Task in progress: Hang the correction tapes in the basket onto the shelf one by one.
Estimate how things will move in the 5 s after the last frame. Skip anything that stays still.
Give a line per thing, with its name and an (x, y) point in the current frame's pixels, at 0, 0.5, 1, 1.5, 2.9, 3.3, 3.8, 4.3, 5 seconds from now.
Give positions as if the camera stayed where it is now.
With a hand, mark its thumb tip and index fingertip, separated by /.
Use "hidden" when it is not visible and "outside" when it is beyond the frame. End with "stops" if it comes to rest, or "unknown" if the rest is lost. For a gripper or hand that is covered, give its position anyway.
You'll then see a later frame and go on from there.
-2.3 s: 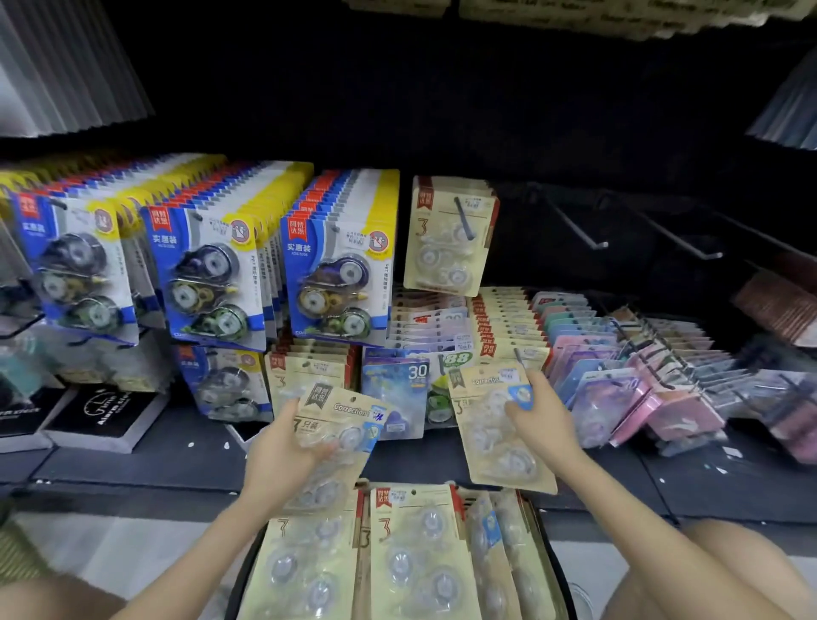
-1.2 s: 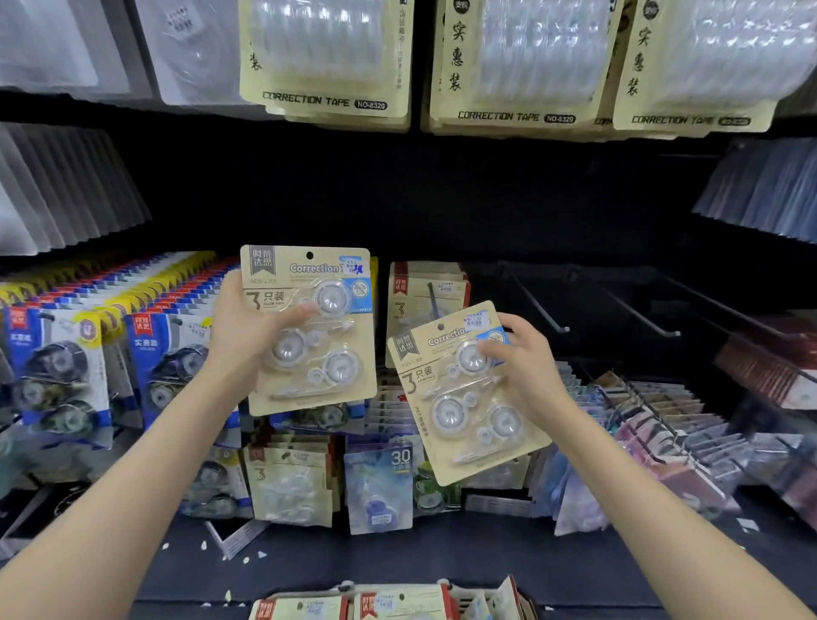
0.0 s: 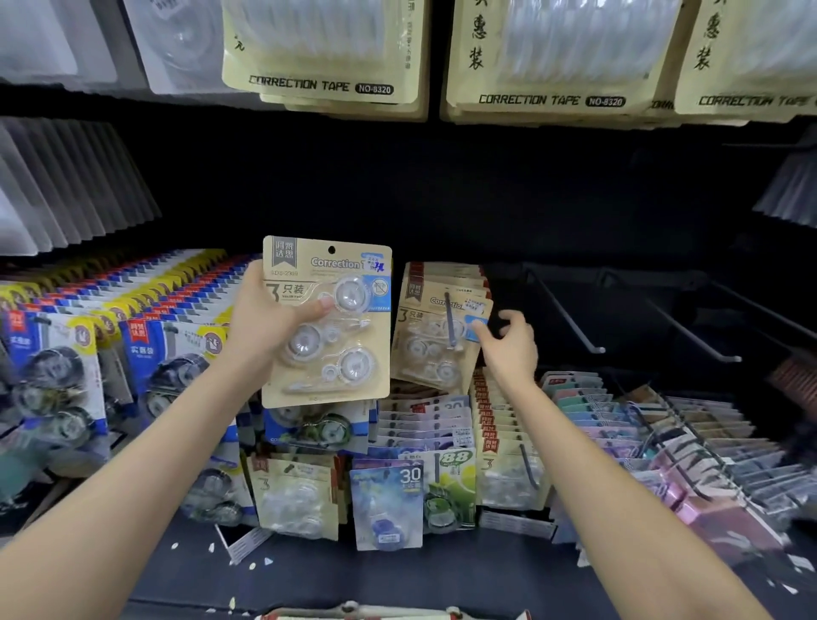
tan correction tape pack with blue label: (327, 322) (362, 373) (467, 434) (462, 411) (446, 332) stops
cream correction tape pack with red label: outside outside outside outside outside outside outside (375, 557) (347, 559)
tan correction tape pack with blue label: outside outside outside outside outside outside outside outside (501, 592)
left hand: (332, 303)/(295, 269) (373, 372)/(339, 309) (374, 372)/(351, 338) (366, 358)/(353, 325) (334, 426)/(314, 389) outside outside (383, 564)/(365, 518) (354, 547)/(341, 504)
right hand: (475, 319)/(496, 313) (429, 307)/(404, 325) (503, 353)/(486, 369) (491, 334)/(482, 359) (508, 509)/(516, 525) outside (567, 608)/outside (462, 549)/(463, 562) (539, 516)/(532, 525)

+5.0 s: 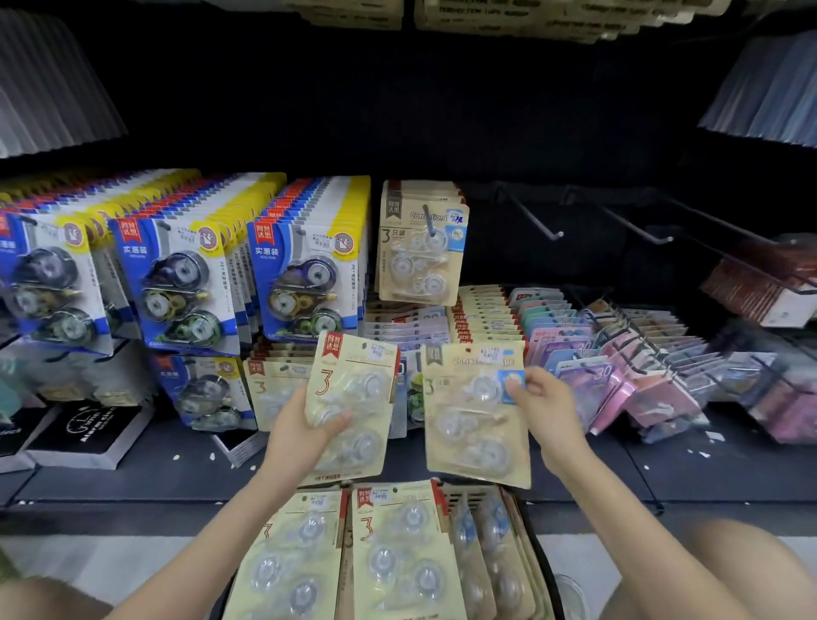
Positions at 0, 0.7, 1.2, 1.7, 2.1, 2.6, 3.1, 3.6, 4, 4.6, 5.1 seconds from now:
cream correction tape pack with red label: (349, 407) (284, 393) (279, 351) (260, 200) (273, 140) (308, 125) (306, 123) (339, 163) (348, 235) (305, 231) (306, 229)
tan correction tape pack with blue label: (476, 414) (311, 445) (297, 405) (296, 261) (308, 212) (334, 193) (331, 196) (379, 248) (430, 271) (459, 306) (445, 286)
cream correction tape pack with red label: (406, 552) (407, 560) (427, 497) (452, 304) (440, 293) (427, 255) (425, 250) (439, 178) stops
left hand: (352, 410)/(338, 380) (302, 409)/(283, 385) (298, 379)/(274, 354) (294, 241)/(257, 203) (300, 195)/(268, 159) (321, 174)/(297, 153) (320, 174)/(293, 147) (361, 222)/(338, 196) (368, 261)/(347, 233) (308, 245)/(277, 221) (305, 245)/(278, 221)
right hand: (506, 381)/(501, 387) (405, 483)/(431, 494) (406, 455)/(430, 427) (453, 264)/(476, 225) (447, 250)/(467, 223) (439, 225)/(449, 220) (468, 207)/(482, 218) (425, 212)/(428, 216) (469, 225)/(457, 230) (471, 257)/(476, 241) (465, 241)/(469, 219)

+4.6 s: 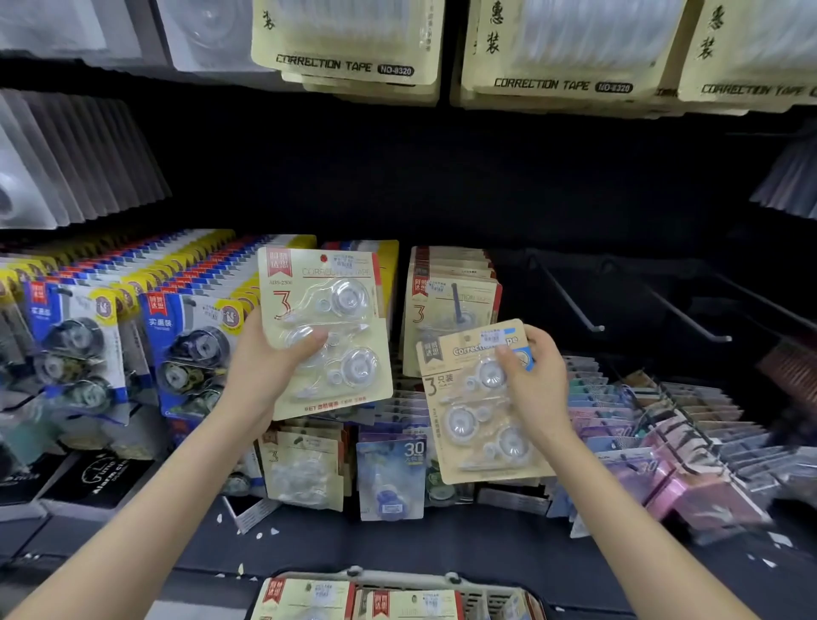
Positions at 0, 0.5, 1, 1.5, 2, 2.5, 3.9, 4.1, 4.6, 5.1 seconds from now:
cream correction tape pack with red label: (325, 332) (327, 329) (328, 329) (332, 328) (413, 394) (472, 393) (452, 341) (452, 343) (457, 320) (457, 320)
tan correction tape pack with blue label: (486, 401) (473, 383) (462, 364) (448, 333) (455, 295) (455, 295) hidden hidden hidden hidden
cream correction tape pack with red label: (412, 607) (412, 607) (412, 607) (412, 607) (412, 607) (412, 607) (412, 607) (412, 607) (412, 607) outside
cream correction tape pack with red label: (304, 601) (304, 601) (304, 601) (304, 601) (304, 601) (304, 601) (304, 601) (304, 601) (304, 601) outside
left hand: (329, 331)/(300, 301) (326, 328)/(301, 300) (324, 330)/(303, 300) (330, 328)/(310, 295) (415, 412)/(389, 358) (364, 334)/(347, 303) (366, 340)/(352, 305) (366, 343)/(351, 310) (315, 513)/(296, 499) outside
right hand: (500, 344)/(506, 326) (495, 330)/(500, 308) (488, 318)/(498, 304) (478, 309)/(492, 309) (456, 339)/(454, 319) (493, 341)/(495, 315) (479, 316)/(488, 304) (482, 320)/(501, 316) (465, 551)/(480, 551) outside

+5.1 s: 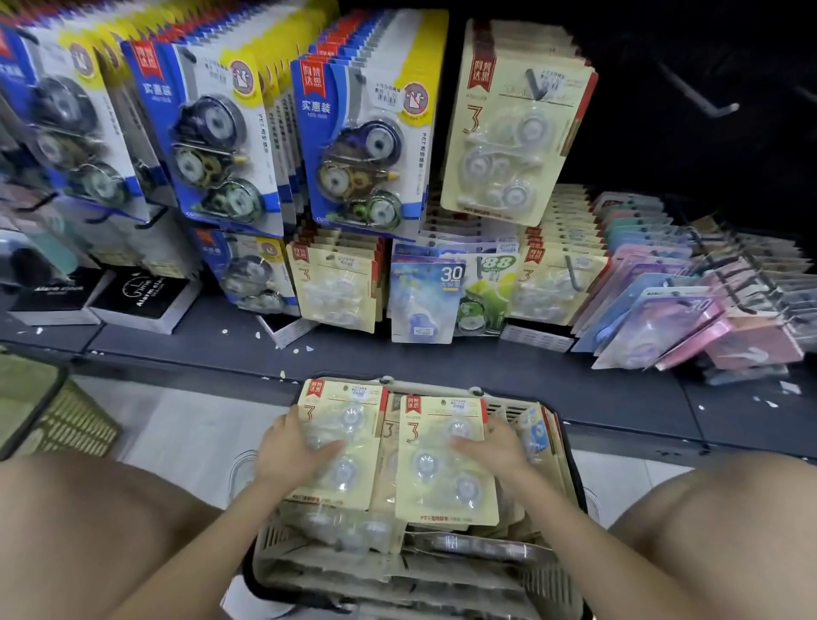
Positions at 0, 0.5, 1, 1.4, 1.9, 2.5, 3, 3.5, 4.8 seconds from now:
cream correction tape pack with red label: (446, 459) (443, 427) (339, 444) (319, 409) (378, 302) (377, 55) (391, 33) (369, 48) (448, 177)
cream correction tape pack with red label: (334, 442) (342, 442) (334, 440) (325, 438) (368, 297) (380, 5) outside (376, 10) (383, 99)
tan correction tape pack with blue label: hidden hidden (429, 466) (434, 461) (520, 317) (527, 187) (527, 192) (513, 150) (578, 63)
left hand: (343, 441)/(304, 415) (342, 435)/(324, 415) (343, 423)/(323, 406) (327, 389)/(302, 371) (380, 315)/(358, 271) (377, 51)/outside (390, 27)/outside (368, 42)/outside (379, 94)/(371, 80)
right hand: (445, 441)/(462, 432) (454, 404)/(468, 397) (393, 415)/(430, 411) (427, 415)/(471, 408) (512, 285)/(559, 246) (551, 112)/(608, 83) (552, 113)/(585, 95) (542, 103)/(581, 85) (475, 144)/(514, 94)

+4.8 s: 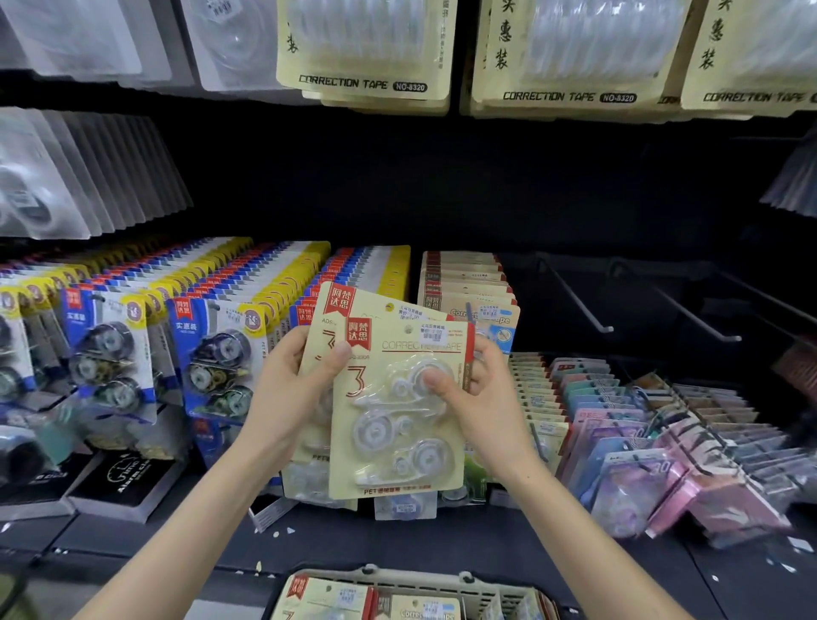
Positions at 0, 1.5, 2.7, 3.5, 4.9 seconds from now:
cream correction tape pack with red label: (400, 407) (465, 355) (467, 301) hidden hidden
cream correction tape pack with red label: (351, 352) (345, 364) (470, 366) (467, 360) (467, 360)
tan correction tape pack with blue label: (419, 608) (419, 608) (419, 608) (419, 608) outside
left hand: (348, 347)/(344, 334) (325, 329)/(317, 321) (364, 369)/(359, 312) (334, 409)/(323, 374) outside/(357, 608)
right hand: (421, 373)/(446, 336) (483, 342)/(510, 343) (485, 339)/(508, 301) (514, 444)/(532, 434) outside

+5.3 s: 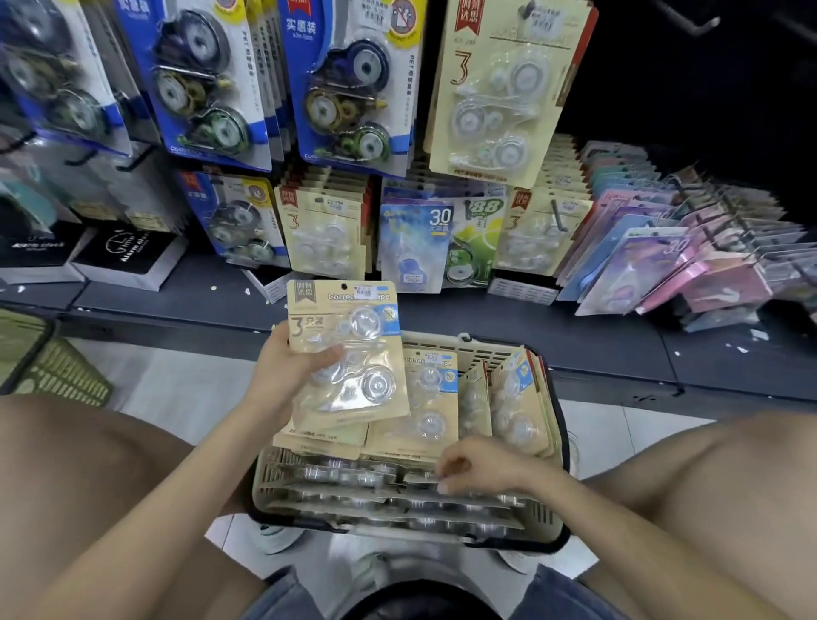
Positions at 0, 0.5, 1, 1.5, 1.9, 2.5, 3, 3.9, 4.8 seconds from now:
tan correction tape pack with blue label: (347, 353) (355, 234) outside outside (442, 23) (643, 116) (705, 98) (696, 115) (618, 49)
tan correction tape pack with blue label: (457, 483) (477, 330) (511, 131) (494, 122) stops
left hand: (342, 355)/(323, 330) (349, 250)/(323, 212) (342, 25)/outside (360, 15)/outside (424, 88)/(382, 33) (460, 69)/(441, 41) (534, 60)/(523, 18) (523, 63)/(524, 7) (518, 77)/(525, 9)
right hand: (434, 488)/(433, 477) (508, 283)/(503, 299) (592, 59)/(565, 77) (573, 68)/(557, 91) (533, 17)/(529, 29) (663, 84)/(720, 32) (724, 71)/(784, 21) (729, 65)/(762, 27) (671, 73)/(691, 58)

